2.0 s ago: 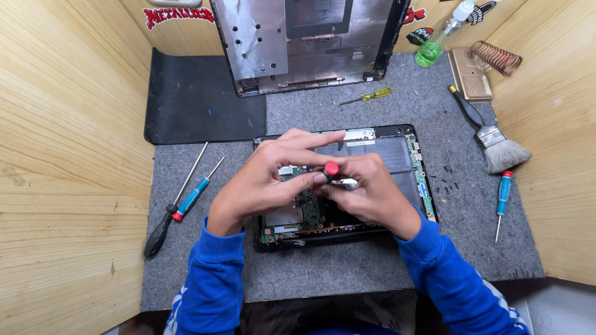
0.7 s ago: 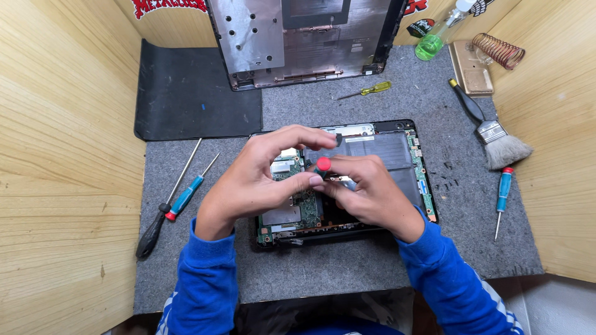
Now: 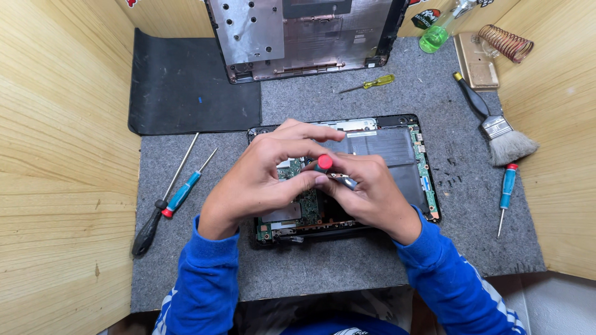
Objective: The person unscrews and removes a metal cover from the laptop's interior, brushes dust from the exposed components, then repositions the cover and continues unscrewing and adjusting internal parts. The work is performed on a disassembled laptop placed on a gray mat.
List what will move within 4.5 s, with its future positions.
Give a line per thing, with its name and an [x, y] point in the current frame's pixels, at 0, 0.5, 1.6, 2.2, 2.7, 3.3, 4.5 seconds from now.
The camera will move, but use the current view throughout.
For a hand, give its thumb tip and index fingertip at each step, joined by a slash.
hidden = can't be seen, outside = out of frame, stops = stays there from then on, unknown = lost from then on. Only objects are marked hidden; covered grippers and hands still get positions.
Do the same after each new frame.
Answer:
teal precision screwdriver with red cap: [323, 168] [326, 166] [320, 160] [361, 136] [384, 125] [329, 122] [319, 127]
left hand: [325, 176]/[334, 164] [321, 175]/[345, 150] [331, 172]/[344, 145] [323, 184]/[326, 160] [285, 167]/[282, 170] [237, 191]/[242, 185] [326, 135]/[327, 111]
right hand: [315, 180]/[309, 167] [317, 179]/[305, 165] [319, 175]/[322, 162] [351, 148]/[349, 138] [379, 134]/[372, 125] [322, 133]/[321, 122] [314, 138]/[311, 130]

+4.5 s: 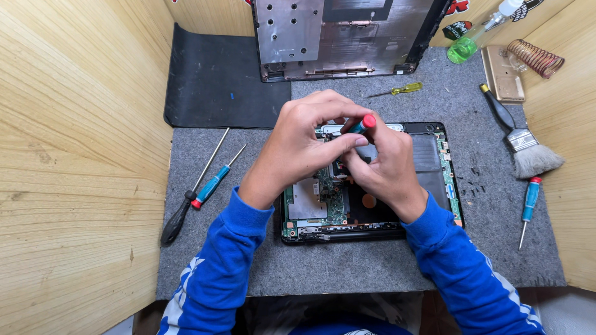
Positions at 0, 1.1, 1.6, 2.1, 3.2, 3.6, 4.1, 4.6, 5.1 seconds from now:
teal precision screwdriver with red cap: [359, 128] [337, 125] [344, 125] [341, 125] [319, 142] [315, 139] [324, 132] [309, 150] [297, 139]
left hand: [368, 136]/[372, 113] [357, 132]/[354, 121] [350, 132]/[365, 110] [360, 131]/[350, 119] [295, 85]/[310, 82] [317, 122]/[332, 102] [327, 137]/[340, 116] [318, 154]/[320, 144] [315, 136]/[286, 148]
right hand: [349, 139]/[347, 131] [336, 145]/[334, 119] [343, 142]/[355, 148] [344, 139]/[346, 140] [305, 151]/[310, 141] [305, 153]/[309, 140] [312, 152]/[311, 126] [301, 155]/[319, 157] [308, 155]/[304, 154]

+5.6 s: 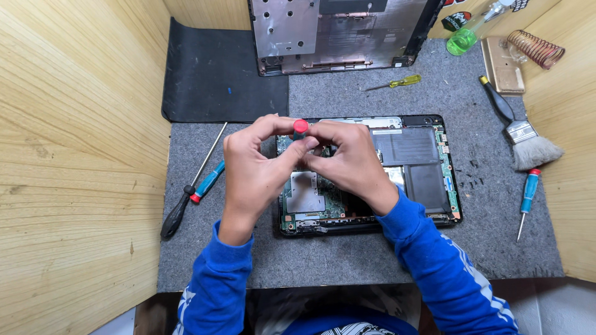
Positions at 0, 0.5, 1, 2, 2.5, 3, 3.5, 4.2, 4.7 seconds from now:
teal precision screwdriver with red cap: [300, 135] [299, 139] [294, 141] [301, 142] [296, 141] [333, 115] [350, 106] [326, 115] [306, 108]
left hand: [313, 138]/[307, 131] [321, 141]/[313, 131] [314, 144]/[296, 126] [318, 146]/[309, 134] [321, 142]/[295, 135] [295, 142]/[297, 123] [273, 166]/[278, 156] [260, 166]/[269, 163] [294, 97]/[303, 89]
right hand: [304, 142]/[307, 151] [305, 146]/[306, 153] [298, 151]/[299, 145] [300, 151]/[304, 155] [302, 142]/[299, 149] [322, 125]/[321, 117] [340, 109]/[338, 100] [320, 122]/[316, 112] [301, 118]/[298, 104]

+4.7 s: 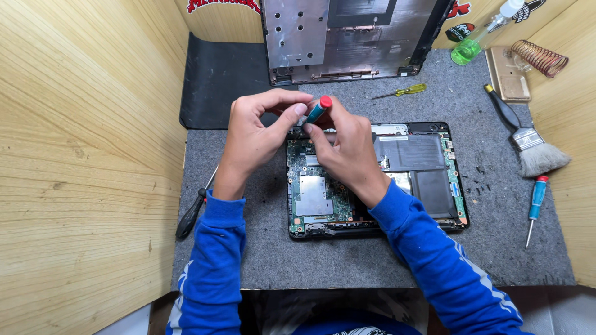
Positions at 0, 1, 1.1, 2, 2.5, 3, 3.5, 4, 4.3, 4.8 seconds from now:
teal precision screwdriver with red cap: [315, 114] [298, 103] [293, 104] [286, 104] [305, 98] [288, 110] [288, 106] [315, 98] [310, 105] [308, 105]
left hand: [303, 103]/[312, 96] [305, 106]/[305, 95] [303, 107]/[297, 100] [308, 104]/[290, 97] [306, 104]/[300, 97] [311, 106]/[289, 107] [311, 110]/[301, 90] [280, 92]/[285, 85] [283, 133]/[290, 130] [287, 111]/[298, 87]
right hand: [310, 123]/[308, 110] [300, 106]/[299, 118] [296, 111]/[297, 122] [290, 117]/[292, 114] [300, 108]/[299, 119] [299, 117]/[296, 124] [297, 116]/[295, 118] [303, 114]/[299, 104] [300, 120]/[296, 109] [295, 121]/[293, 111]

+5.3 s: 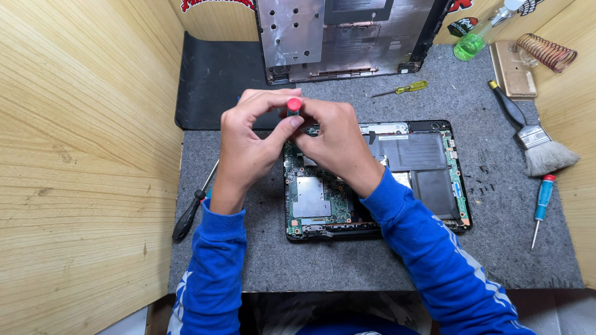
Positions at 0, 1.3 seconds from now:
teal precision screwdriver with red cap: [292, 113] [304, 103]
left hand: [302, 116]/[301, 102] [280, 108]/[290, 93]
right hand: [290, 124]/[290, 126] [301, 113]/[290, 102]

